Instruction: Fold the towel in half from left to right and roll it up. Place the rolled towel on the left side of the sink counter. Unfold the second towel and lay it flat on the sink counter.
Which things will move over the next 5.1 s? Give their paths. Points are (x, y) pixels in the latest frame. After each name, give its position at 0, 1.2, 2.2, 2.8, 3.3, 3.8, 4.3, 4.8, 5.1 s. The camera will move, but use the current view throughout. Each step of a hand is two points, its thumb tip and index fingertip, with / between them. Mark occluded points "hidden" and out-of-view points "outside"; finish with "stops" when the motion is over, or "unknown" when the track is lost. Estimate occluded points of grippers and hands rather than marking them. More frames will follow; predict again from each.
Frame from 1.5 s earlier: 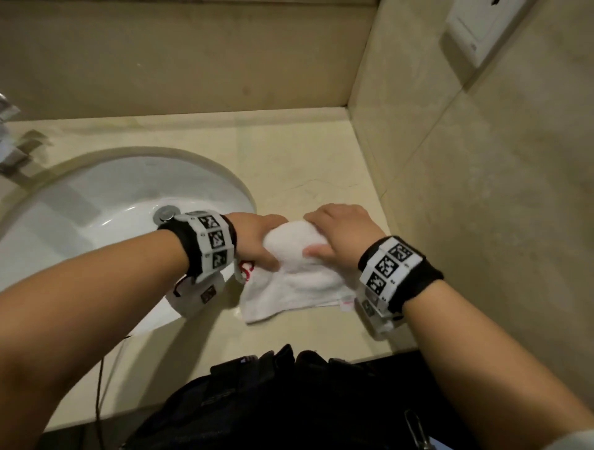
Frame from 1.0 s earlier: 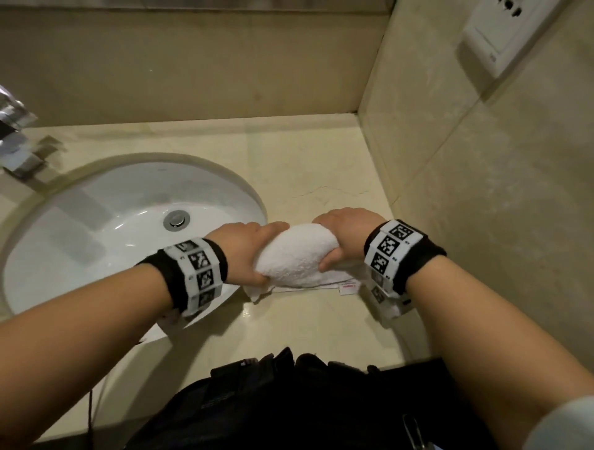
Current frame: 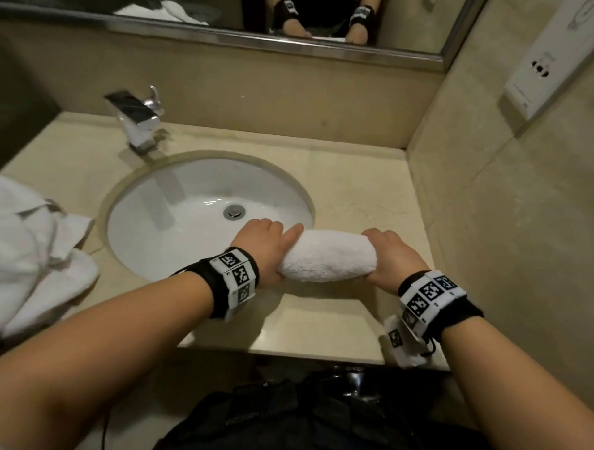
white towel with red logo: (327, 255) (91, 127) (86, 114) stops
white towel with red logo: (32, 246) (32, 246) (33, 267) (5, 175) (190, 156) (388, 264) (378, 289) (328, 263) (328, 222)
left hand: (287, 273)/(301, 222) (49, 117)/(56, 83) outside outside (110, 151)/(125, 141) (379, 226)/(383, 211) (360, 278)/(359, 270) (250, 148)/(255, 149) (246, 69)/(251, 74)
right hand: (353, 275)/(359, 243) (93, 120)/(96, 100) outside outside (129, 60)/(124, 60) (509, 176)/(514, 176) (494, 177)/(484, 194) (402, 242)/(426, 196) (461, 170)/(454, 165)

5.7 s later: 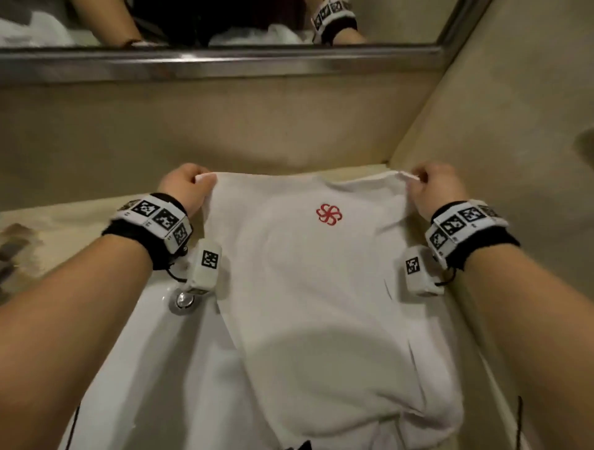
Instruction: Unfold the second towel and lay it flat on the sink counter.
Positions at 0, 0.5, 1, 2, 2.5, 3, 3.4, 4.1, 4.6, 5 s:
white towel with red logo: (334, 311) (339, 367) (344, 359) (382, 448) outside outside (355, 446) (313, 378) (295, 335) (298, 334)
left hand: (213, 174)/(212, 178) (300, 382)/(301, 374) outside outside/(327, 447) outside outside outside (209, 312)/(188, 296) (169, 274)/(177, 278) (179, 265)/(188, 269)
right hand: (411, 179)/(413, 175) (407, 358)/(404, 359) (434, 443)/(420, 418) outside outside outside outside/(462, 449) (382, 334)/(380, 309) (372, 249)/(379, 230) (401, 250)/(404, 246)

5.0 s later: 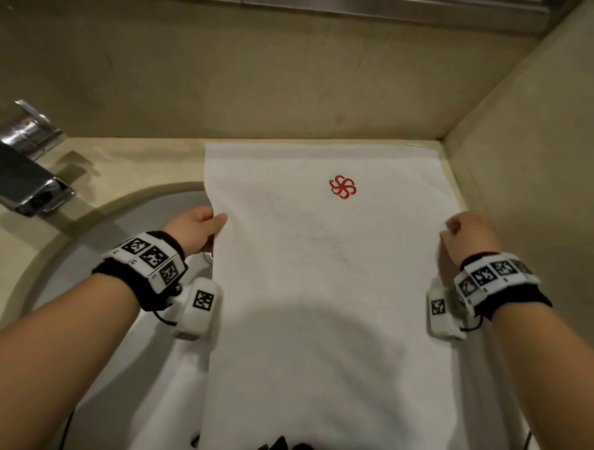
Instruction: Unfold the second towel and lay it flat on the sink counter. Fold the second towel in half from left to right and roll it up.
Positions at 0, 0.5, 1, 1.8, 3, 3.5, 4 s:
white towel with red logo: (334, 297) (334, 297) (369, 380) (359, 429) (345, 407) outside (362, 419)
left hand: (226, 215)/(234, 220) (216, 205)/(223, 207) (263, 413)/(266, 401) outside outside outside/(284, 432) (297, 422)/(300, 400)
right hand: (445, 230)/(447, 227) (449, 224)/(450, 227) (501, 404)/(495, 387) outside outside outside outside

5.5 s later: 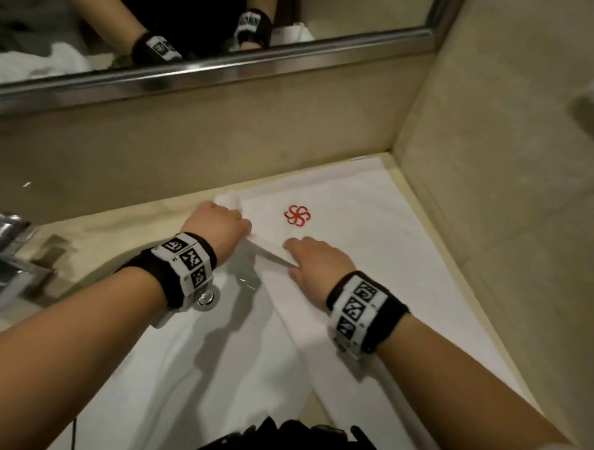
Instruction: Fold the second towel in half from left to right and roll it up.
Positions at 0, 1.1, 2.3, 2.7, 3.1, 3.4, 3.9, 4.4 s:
white towel with red logo: (381, 269) (371, 279) (372, 282) (370, 291) (380, 301) (380, 312) (384, 322) (377, 339)
left hand: (234, 231)/(248, 228) (326, 208)/(307, 194) (313, 205)/(300, 206) (311, 201)/(298, 208) (315, 220)/(303, 225) (338, 261)/(330, 261) (362, 316)/(359, 312) (332, 327)/(325, 322)
right hand: (289, 266)/(287, 246) (403, 202)/(398, 202) (403, 208)/(406, 192) (418, 219)/(421, 211) (443, 267)/(446, 274) (463, 284)/(447, 289) (434, 310)/(436, 314) (460, 329)/(457, 342)

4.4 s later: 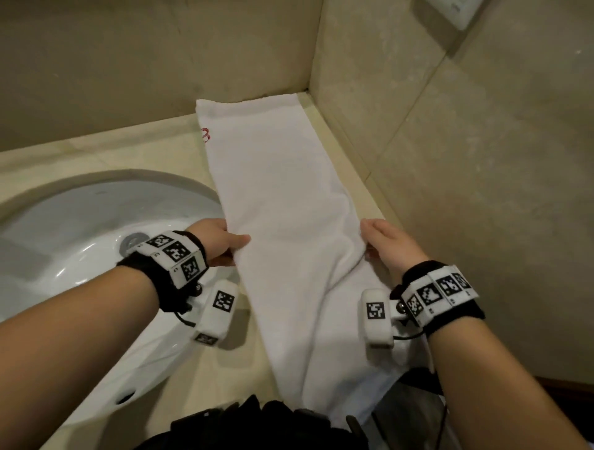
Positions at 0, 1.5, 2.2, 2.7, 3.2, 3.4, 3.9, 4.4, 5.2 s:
white towel with red logo: (297, 251) (302, 280) (303, 284) (309, 298) (294, 260) (283, 228) (282, 225) (286, 238) (269, 184)
left hand: (250, 238)/(246, 239) (260, 364)/(247, 369) (256, 380)/(249, 388) (251, 381)/(249, 395) (210, 206)/(204, 188) (219, 171)/(211, 149) (223, 176)/(212, 148) (206, 167)/(208, 165) (198, 114)/(186, 113)
right hand: (358, 224)/(356, 235) (400, 333)/(385, 313) (402, 349)/(402, 344) (408, 343)/(417, 360) (324, 185)/(323, 189) (296, 151)/(293, 150) (289, 160)/(289, 135) (310, 160)/(307, 151) (276, 102)/(282, 92)

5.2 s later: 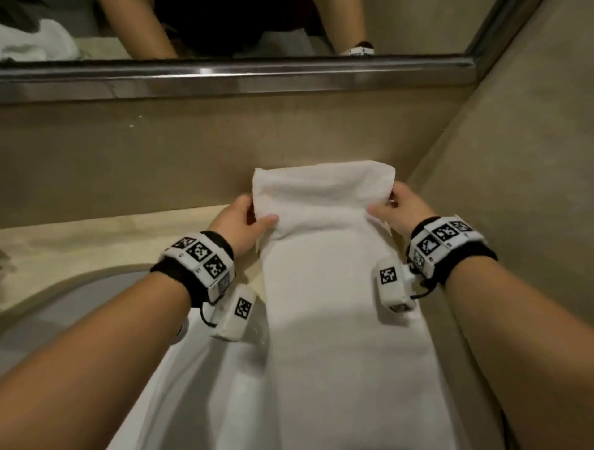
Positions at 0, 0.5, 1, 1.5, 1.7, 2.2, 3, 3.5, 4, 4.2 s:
white towel with red logo: (339, 302) (346, 297) (362, 381) (374, 428) (372, 417) (377, 407) (361, 410) (352, 377) (349, 367) (345, 347)
left hand: (275, 211)/(260, 201) (270, 195)/(264, 187) (283, 292)/(278, 278) outside outside outside outside outside outside outside
right hand: (366, 204)/(374, 189) (388, 174)/(390, 174) (426, 252)/(418, 249) outside outside outside outside outside outside outside

